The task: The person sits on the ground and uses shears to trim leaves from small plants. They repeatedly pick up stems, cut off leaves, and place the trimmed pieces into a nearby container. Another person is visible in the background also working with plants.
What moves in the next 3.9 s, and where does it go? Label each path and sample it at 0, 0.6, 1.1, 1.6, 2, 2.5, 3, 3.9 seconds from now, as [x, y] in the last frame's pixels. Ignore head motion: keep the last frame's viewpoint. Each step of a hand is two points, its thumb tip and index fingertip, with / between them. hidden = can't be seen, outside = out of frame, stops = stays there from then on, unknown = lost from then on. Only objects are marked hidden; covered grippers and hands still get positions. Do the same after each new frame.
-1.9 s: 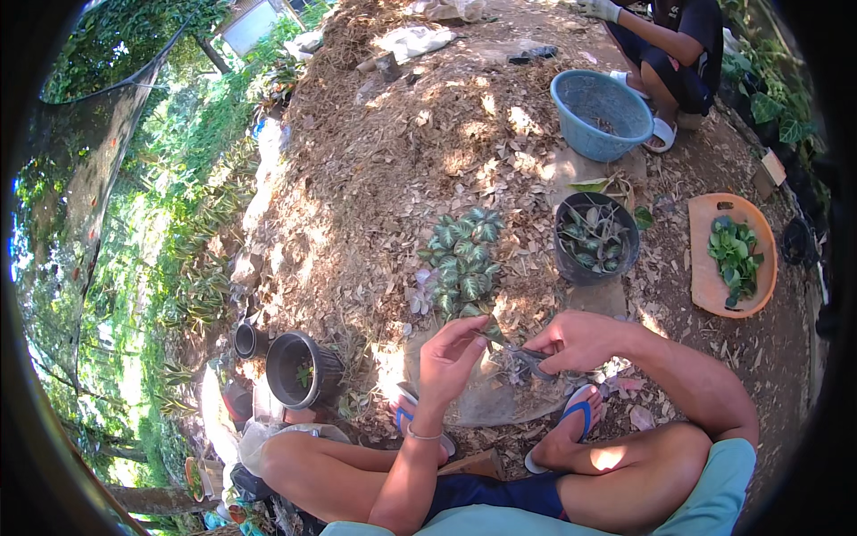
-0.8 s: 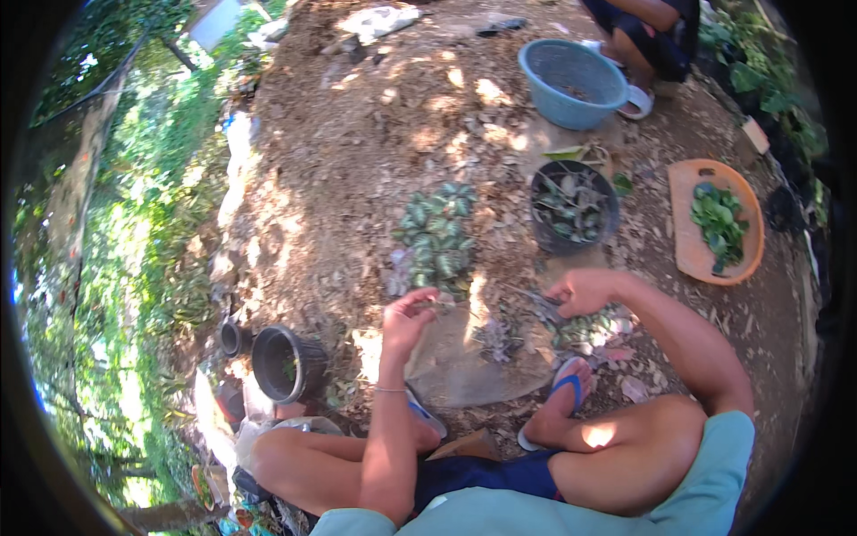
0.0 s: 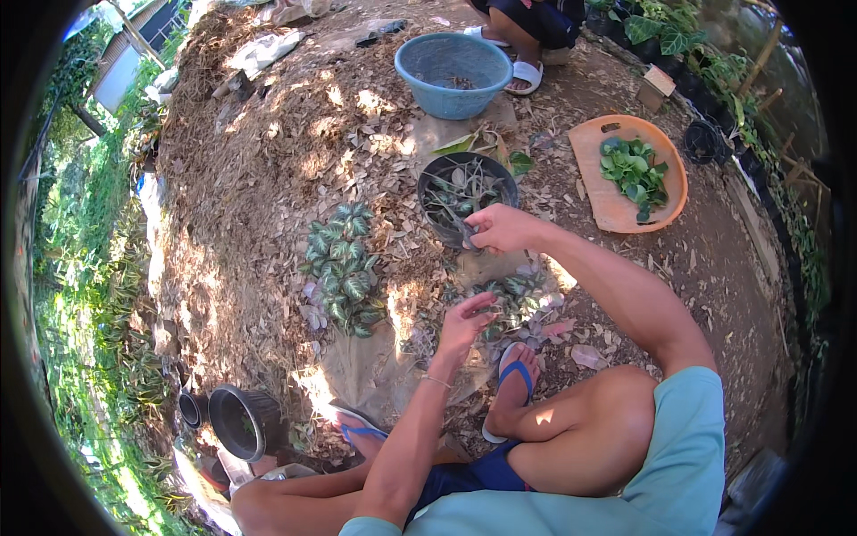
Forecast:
dark-handled metal shears: [465, 230] [460, 226] [453, 239] [485, 175] [455, 188] [477, 119] [389, 208] [407, 227]
small variegated plant cutting: [497, 307] [455, 298] [317, 327] hidden hidden hidden hidden hidden
leafy variegated plant cutting: hidden hidden hidden hidden [459, 198] [454, 170] [362, 276] [354, 311]
left hand: [491, 317]/[489, 293] [445, 310]/[441, 296] [307, 326]/[306, 321] [305, 357]/[287, 351] [376, 312]/[365, 296] [395, 296]/[391, 282] [381, 281]/[370, 259] [326, 289]/[341, 278]
right hand: [471, 243]/[461, 241] [467, 242]/[458, 230] [461, 259]/[452, 255] [487, 191]/[480, 177] [467, 205]/[457, 191] [464, 131]/[466, 119] [379, 230]/[375, 214] [399, 253]/[397, 234]

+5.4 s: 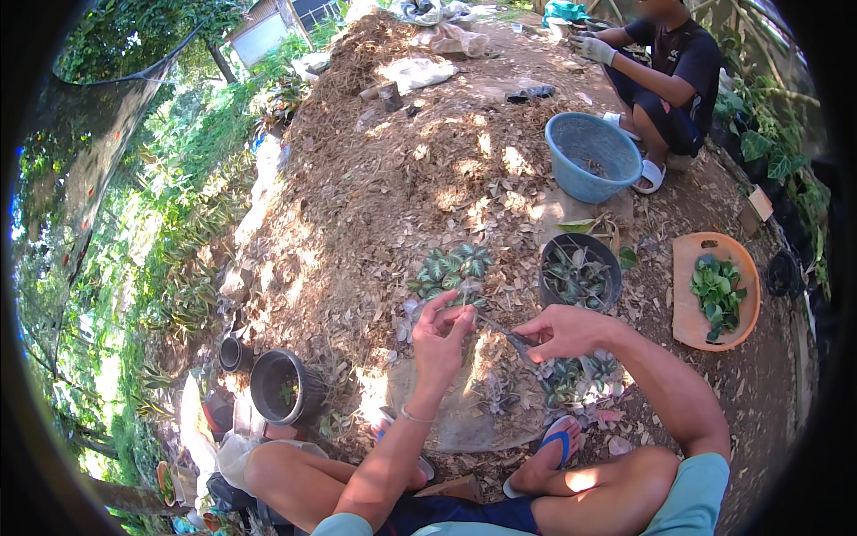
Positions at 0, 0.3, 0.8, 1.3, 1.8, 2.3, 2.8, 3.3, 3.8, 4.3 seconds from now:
dark-handled metal shears: [514, 339] [513, 336] [515, 338] [520, 348] [532, 363] [544, 343] [503, 345] [509, 319] [523, 339] [517, 359]
leafy variegated plant cutting: [463, 299] [464, 304] [472, 313] [474, 343] [472, 355] [492, 390] [480, 363] [495, 333] [457, 336] [456, 338]
left hand: [469, 313]/[456, 294] [476, 321]/[461, 295] [487, 329]/[477, 300] [486, 347]/[491, 325] [479, 364]/[485, 342] [485, 408]/[499, 380] [470, 334]/[470, 318] [484, 334]/[481, 319] [451, 334]/[441, 323] [451, 334]/[444, 329]
right hand: [532, 360]/[509, 341] [533, 357]/[509, 340] [542, 359]/[515, 342] [545, 364]/[522, 355] [557, 371]/[536, 364] [559, 359]/[546, 345] [508, 363]/[492, 340] [515, 338]/[509, 314] [535, 358]/[513, 333] [539, 379]/[513, 361]

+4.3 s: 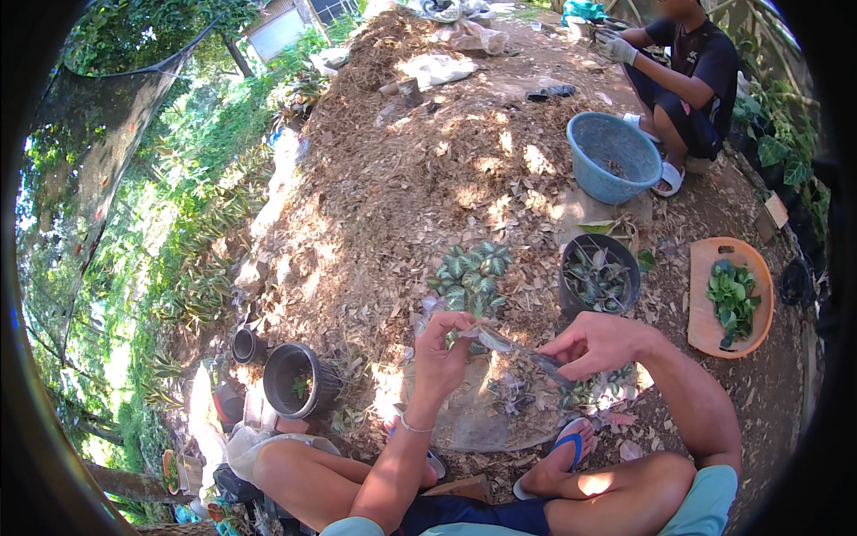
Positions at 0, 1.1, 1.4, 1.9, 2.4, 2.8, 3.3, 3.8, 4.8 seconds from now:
dark-handled metal shears: [538, 359] [529, 362] [531, 362] [520, 363] [526, 363] [527, 374] [527, 382] [526, 381] [551, 343]
leafy variegated plant cutting: [477, 336] [471, 340] [472, 339] [472, 335] [469, 335] [465, 349] [476, 356] [472, 363] [504, 369]
left hand: [472, 332]/[465, 327] [472, 342]/[472, 334] [477, 339]/[471, 335] [474, 345]/[469, 327] [464, 356]/[458, 321] [452, 360]/[466, 334] [462, 371]/[483, 347] [458, 368]/[478, 351] [496, 377]/[494, 363]
right hand: [560, 380]/[534, 361] [549, 381]/[533, 383] [548, 379]/[533, 382] [538, 379]/[519, 379] [549, 382]/[521, 369] [553, 389]/[524, 378] [552, 395]/[529, 391] [552, 394]/[532, 389] [562, 364]/[561, 354]

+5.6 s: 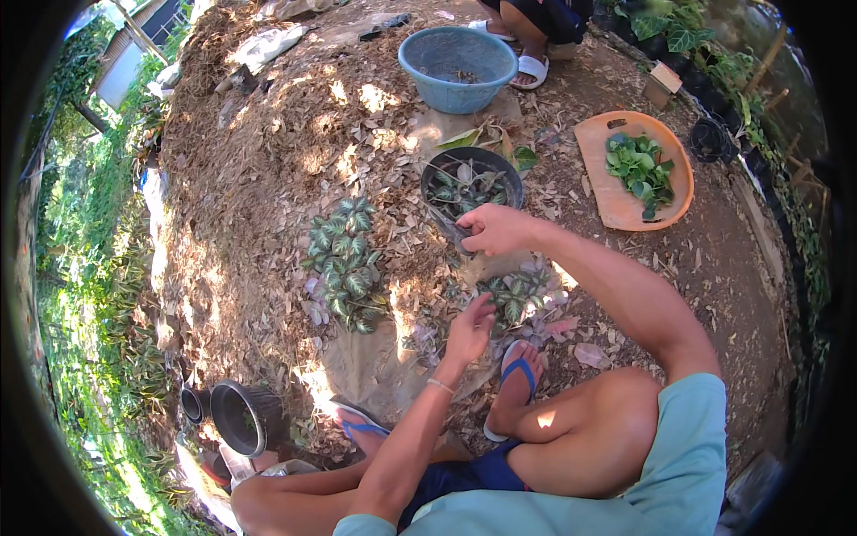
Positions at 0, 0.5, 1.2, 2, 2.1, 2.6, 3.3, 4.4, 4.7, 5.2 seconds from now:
dark-handled metal shears: [454, 230] [482, 176] [444, 176] [381, 213] [376, 220] [391, 210] [398, 297] [416, 286] [401, 305] [417, 299]
long-stemmed variegated plant cutting: hidden hidden [458, 202] [379, 278] [384, 290] [391, 289] [325, 281] [320, 287] [328, 296] [341, 322]
left hand: [493, 316]/[489, 295] [379, 318]/[377, 310] [430, 319]/[431, 309] [372, 289]/[354, 259] [377, 293]/[365, 269] [379, 298]/[375, 286] [324, 295]/[331, 283] [316, 304]/[323, 294] [320, 316]/[329, 298] [327, 319]/[342, 313]
right hand: [464, 245]/[459, 237] [486, 195]/[486, 178] [461, 191]/[454, 174] [382, 237]/[369, 219] [375, 242]/[362, 224] [391, 233]/[382, 210] [437, 311]/[406, 289] [431, 309]/[403, 302] [415, 325]/[394, 322] [438, 321]/[408, 310]

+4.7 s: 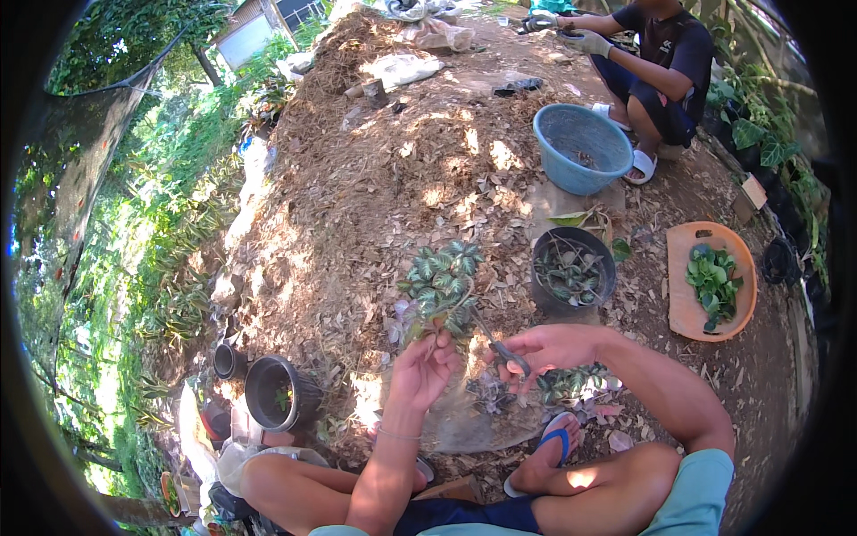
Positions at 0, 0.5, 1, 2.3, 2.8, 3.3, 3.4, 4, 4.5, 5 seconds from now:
dark-handled metal shears: [499, 348] [512, 348] [515, 365] [510, 377] [510, 377] [510, 377] [510, 378] [510, 381] [535, 368] [518, 360]
long-stemmed variegated plant cutting: [438, 322] [432, 347] [422, 341] [476, 368] [476, 369] [474, 372] [474, 372] [474, 375] [458, 399] [459, 402]
left hand: [424, 336]/[437, 323] [421, 340]/[436, 340] [408, 341]/[410, 330] [466, 369]/[476, 350] [467, 371]/[479, 349] [466, 372]/[478, 351] [465, 373]/[478, 350] [465, 374]/[476, 354] [441, 398]/[460, 386] [463, 407]/[474, 380]
right hand: [509, 368]/[484, 361] [525, 370]/[499, 355] [529, 379]/[509, 375] [529, 392]/[511, 386] [528, 394]/[510, 388] [528, 392]/[512, 390] [528, 392]/[512, 390] [528, 395]/[513, 391] [551, 379]/[540, 370] [526, 375]/[516, 363]

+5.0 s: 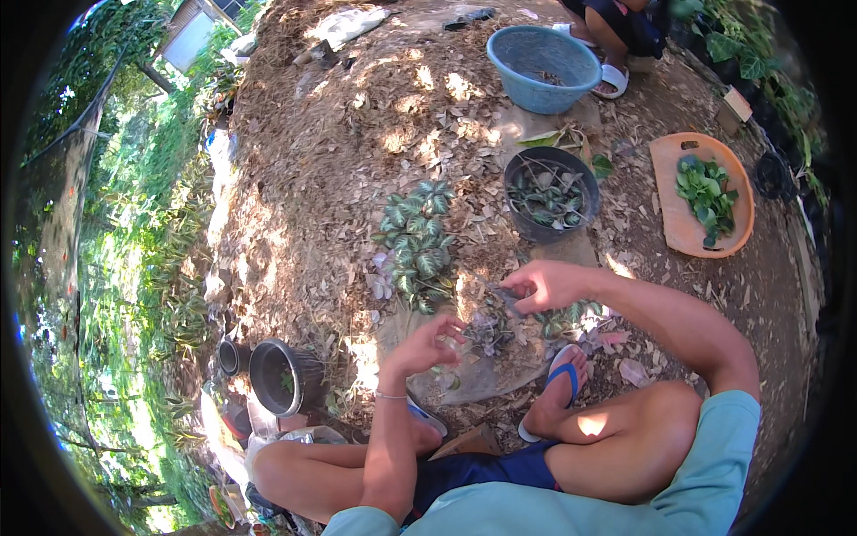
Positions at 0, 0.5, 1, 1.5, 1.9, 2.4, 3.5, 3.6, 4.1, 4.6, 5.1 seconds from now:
dark-handled metal shears: [505, 297] [471, 288] [486, 229] [494, 251] [470, 291] [475, 296] [481, 314] [481, 316] [478, 319] [503, 308] [503, 309]
long-stemmed variegated plant cutting: [453, 351] [462, 301] [474, 310] [419, 279] [405, 287] [408, 288] [422, 312] [423, 312] [424, 315] [358, 304] hidden
left hand: [458, 355]/[465, 325] [471, 312]/[457, 274] [480, 321]/[480, 295] [431, 289]/[411, 270] [427, 295]/[406, 274] [427, 293]/[405, 273] [444, 321]/[442, 304] [444, 323]/[442, 307] [448, 325]/[445, 307] [367, 317]/[364, 306] [322, 332]/[313, 326]
right hand: [515, 313]/[504, 301] [476, 305]/[458, 279] [482, 251]/[470, 223] [505, 266]/[487, 242] [513, 314]/[480, 286] [513, 319]/[484, 293] [519, 326]/[503, 315] [518, 326]/[507, 316] [518, 329]/[494, 319] [539, 318]/[512, 304] [536, 320]/[511, 303]

